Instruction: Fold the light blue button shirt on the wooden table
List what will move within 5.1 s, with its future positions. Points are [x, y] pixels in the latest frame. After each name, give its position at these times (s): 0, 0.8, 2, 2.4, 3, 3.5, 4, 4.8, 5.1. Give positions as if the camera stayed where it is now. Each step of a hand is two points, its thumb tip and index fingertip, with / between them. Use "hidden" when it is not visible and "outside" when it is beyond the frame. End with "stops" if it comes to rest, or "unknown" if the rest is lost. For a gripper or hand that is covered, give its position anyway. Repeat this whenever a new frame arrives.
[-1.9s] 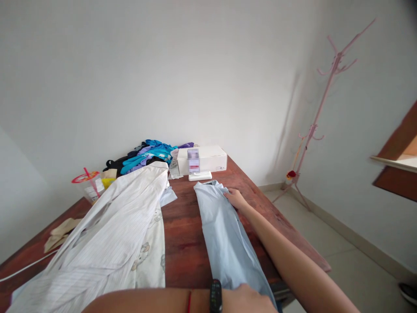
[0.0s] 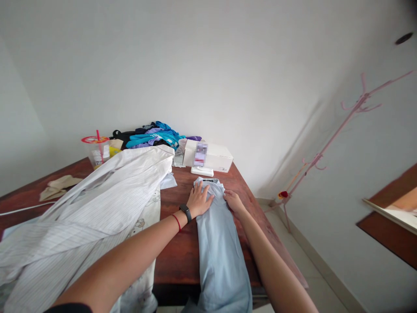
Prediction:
light blue button shirt: [220, 245] [222, 250] [212, 232] [195, 223] [194, 209] [186, 202] [187, 197] [172, 195] [173, 197]
left hand: [213, 197]/[209, 187] [215, 199]/[217, 186] [218, 177]/[208, 177] [185, 155]/[174, 154] [196, 217]/[205, 203] [168, 192]/[170, 179] [189, 237]/[200, 205] [199, 276]/[216, 227] [197, 278]/[217, 234]
right hand: [222, 196]/[221, 194] [220, 197]/[221, 199] [211, 198]/[208, 195] [209, 213]/[203, 204] [214, 217]/[206, 200] [230, 213]/[222, 202] [229, 199]/[228, 201] [208, 209]/[204, 196] [205, 206]/[206, 199]

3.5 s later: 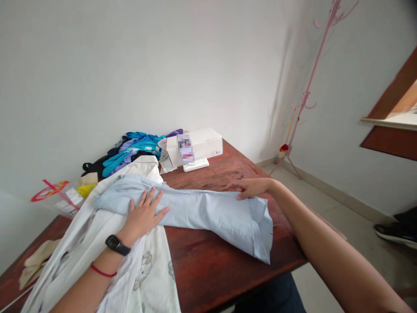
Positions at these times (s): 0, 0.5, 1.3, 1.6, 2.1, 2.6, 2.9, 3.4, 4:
light blue button shirt: [189, 210] [185, 208] [167, 214] [170, 214] [175, 215] [171, 215] [171, 213] [166, 214] [171, 211]
left hand: [166, 206]/[163, 191] [203, 253]/[203, 209] [229, 299]/[228, 229] [228, 301]/[232, 237] unknown
right hand: [239, 201]/[227, 192] [231, 189]/[231, 191] [213, 211]/[204, 196] [209, 205]/[208, 196] [214, 218]/[210, 209] [212, 203]/[215, 203] [210, 203]/[215, 202] [209, 194]/[220, 200] [212, 194]/[221, 202]

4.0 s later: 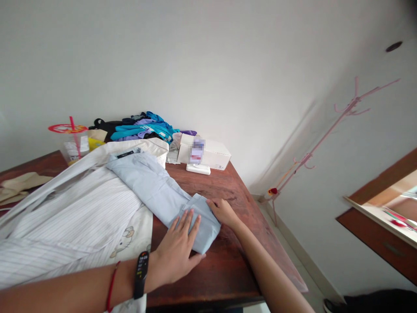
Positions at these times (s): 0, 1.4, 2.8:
light blue button shirt: [166, 198] [179, 207] [189, 210]
left hand: [202, 256]/[201, 219] [199, 220]/[206, 225] [195, 253]/[221, 233]
right hand: [208, 200]/[212, 211] [219, 211]/[212, 198] [214, 199]/[208, 202]

